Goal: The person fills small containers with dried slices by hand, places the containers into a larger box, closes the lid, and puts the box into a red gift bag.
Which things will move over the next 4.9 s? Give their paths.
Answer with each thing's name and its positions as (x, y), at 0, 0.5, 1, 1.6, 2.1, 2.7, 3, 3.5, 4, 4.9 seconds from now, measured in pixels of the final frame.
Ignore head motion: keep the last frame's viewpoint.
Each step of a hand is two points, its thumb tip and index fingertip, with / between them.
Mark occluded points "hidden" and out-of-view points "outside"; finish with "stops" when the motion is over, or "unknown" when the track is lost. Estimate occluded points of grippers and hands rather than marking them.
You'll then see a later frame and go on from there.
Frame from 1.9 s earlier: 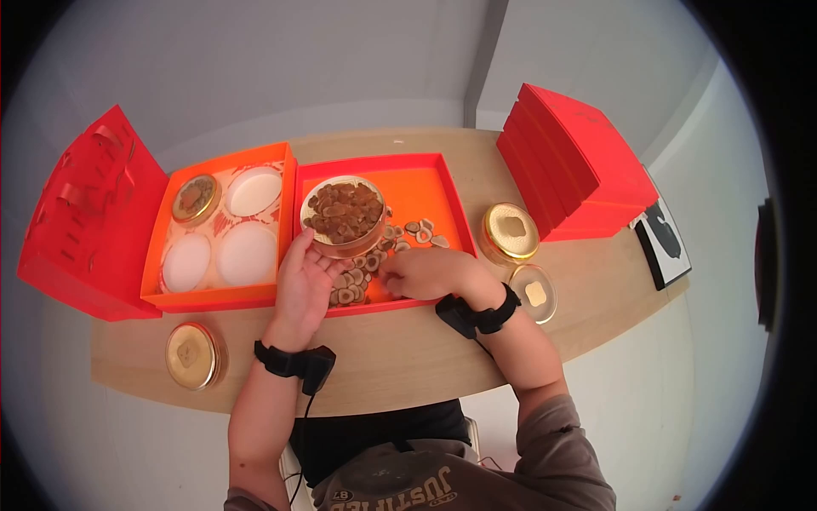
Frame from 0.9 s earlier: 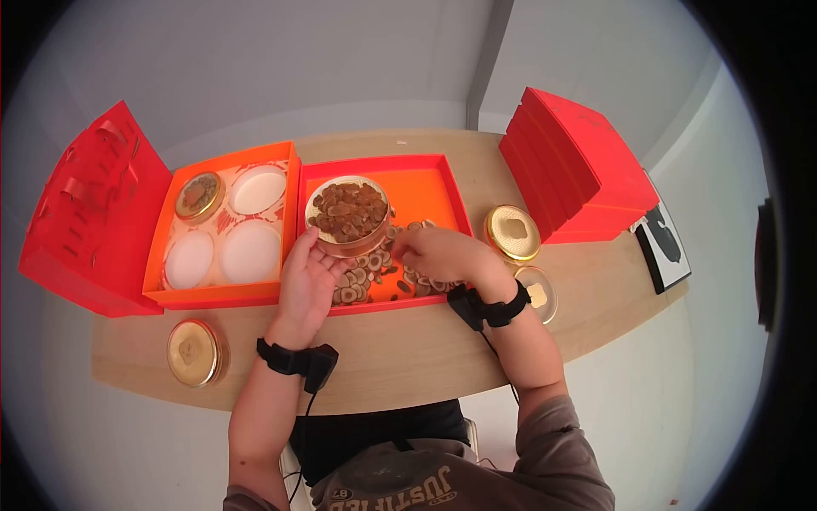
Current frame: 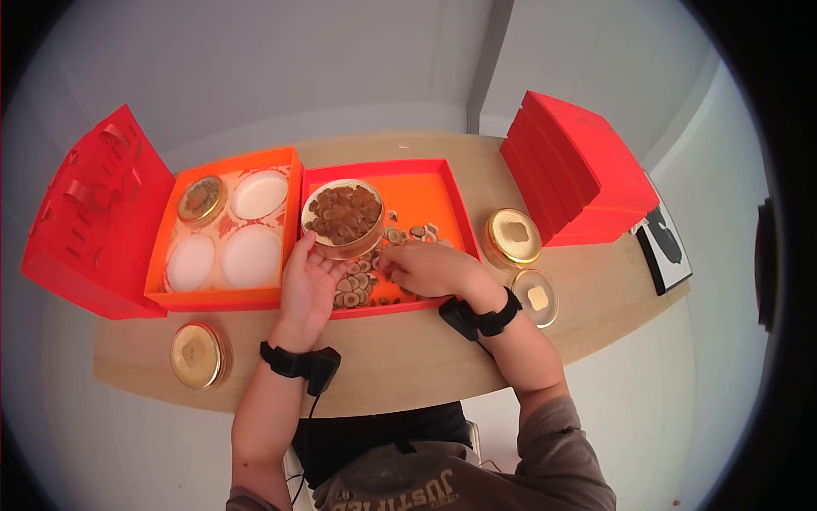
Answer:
right hand: (396, 273)/(387, 273) (394, 280)/(381, 280) (393, 281)/(382, 279) (388, 293)/(376, 287) (390, 293)/(373, 277) (393, 283)/(383, 277) (400, 275)/(392, 271) (396, 285)/(386, 279) (392, 279)/(388, 274) (391, 281)/(377, 274)

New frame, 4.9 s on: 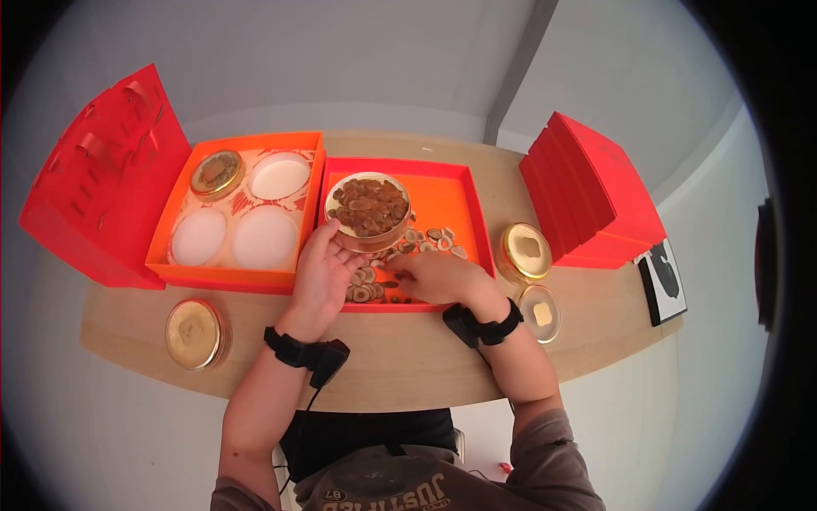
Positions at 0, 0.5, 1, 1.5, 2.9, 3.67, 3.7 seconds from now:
right hand: (406, 280)/(392, 271) (406, 282)/(406, 273) (401, 284)/(399, 277) (413, 247)/(409, 246) (416, 270)/(399, 258) stops

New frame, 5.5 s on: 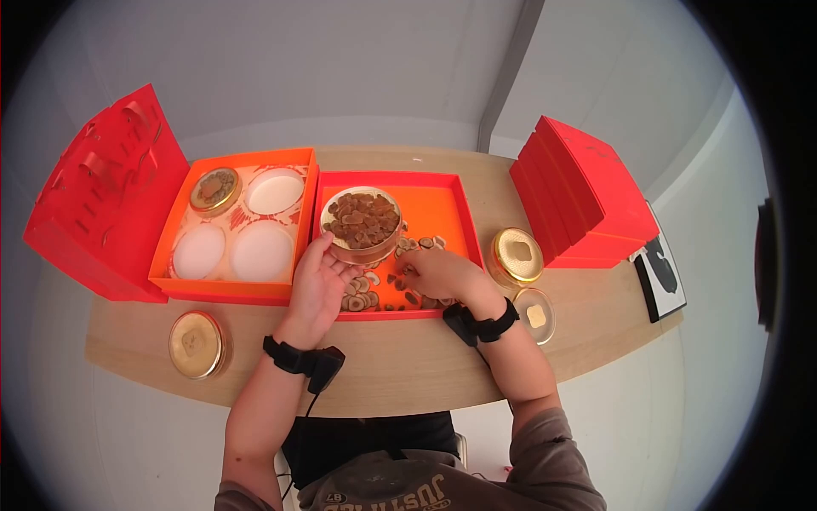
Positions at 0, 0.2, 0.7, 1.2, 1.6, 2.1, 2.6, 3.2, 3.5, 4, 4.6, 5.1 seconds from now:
right hand: (409, 282)/(404, 277) (405, 284)/(402, 277) (401, 289)/(392, 277) (400, 289)/(401, 281) (401, 287)/(402, 280) (411, 217)/(414, 216) (407, 283)/(400, 280) (403, 285)/(399, 282) (404, 287)/(403, 284) (405, 283)/(405, 277) (407, 279)/(409, 274) (428, 223)/(424, 216)

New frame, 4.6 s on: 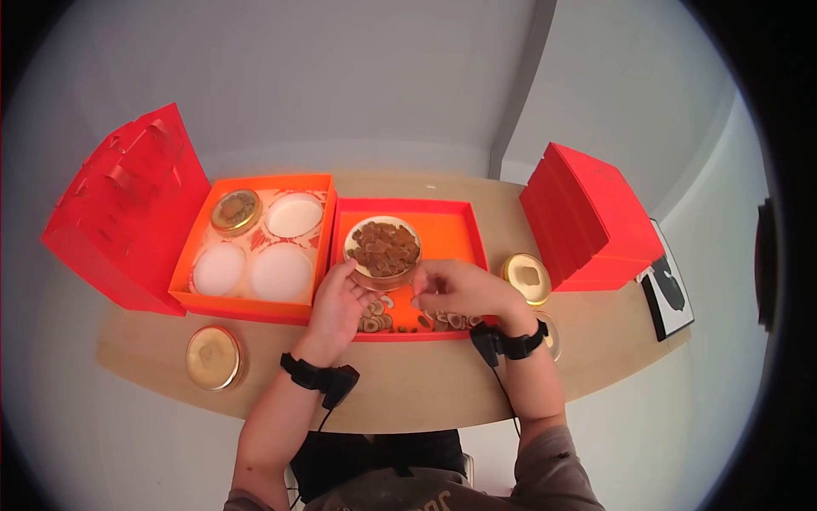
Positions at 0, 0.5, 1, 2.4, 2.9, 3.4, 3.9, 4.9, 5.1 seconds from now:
right hand: (420, 303)/(422, 297) (441, 250)/(437, 243) (423, 293)/(418, 292) (419, 314)/(408, 314) (413, 315)/(399, 311) (431, 310)/(427, 313) (436, 282)/(432, 280) (435, 300)/(435, 292) (436, 298)/(437, 289)

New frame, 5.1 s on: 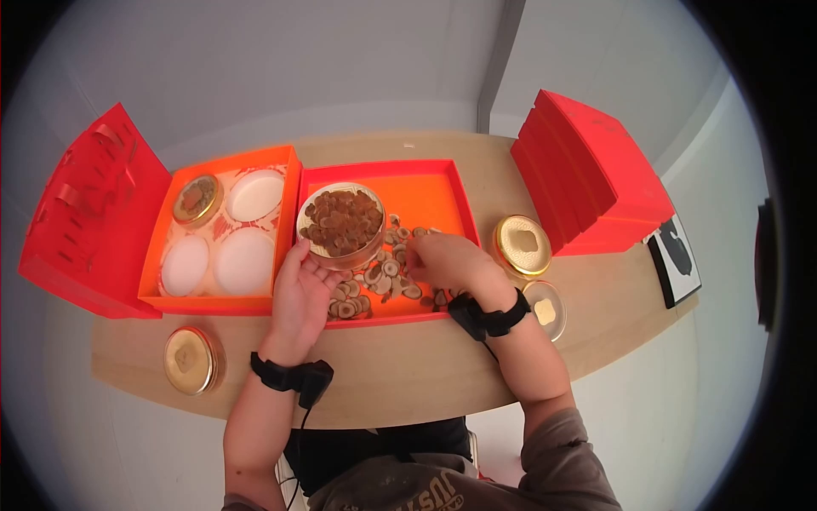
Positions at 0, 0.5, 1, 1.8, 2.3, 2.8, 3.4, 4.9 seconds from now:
right hand: (418, 273)/(418, 263) (393, 236)/(398, 229) (425, 239)/(437, 253) (408, 237)/(414, 252) (416, 237)/(422, 248) (439, 258)/(438, 259) (433, 250)/(435, 244) (431, 274)/(430, 264)

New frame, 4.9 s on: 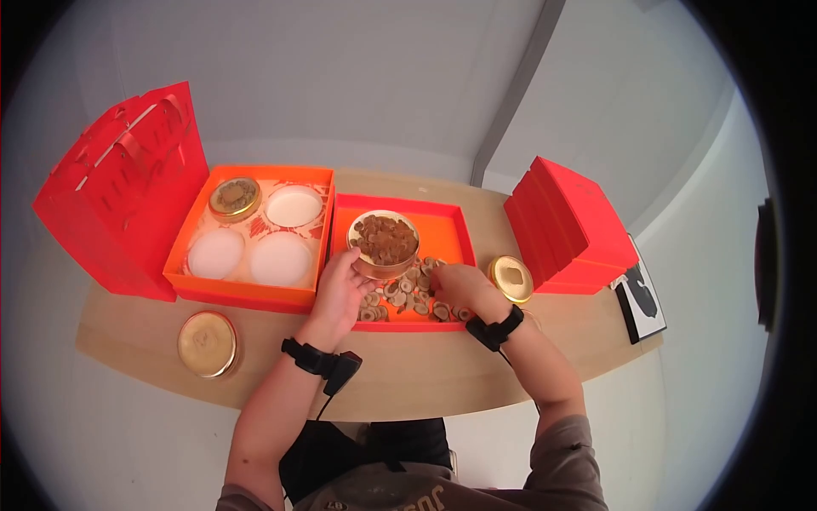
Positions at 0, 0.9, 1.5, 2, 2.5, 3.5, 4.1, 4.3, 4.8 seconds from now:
right hand: (439, 294)/(437, 287) (438, 291)/(438, 288) (435, 291)/(437, 285) (434, 255)/(435, 252) (449, 255)/(447, 258) (430, 285)/(433, 289) (438, 295)/(433, 296) (443, 294)/(439, 294) (441, 311)/(443, 305)

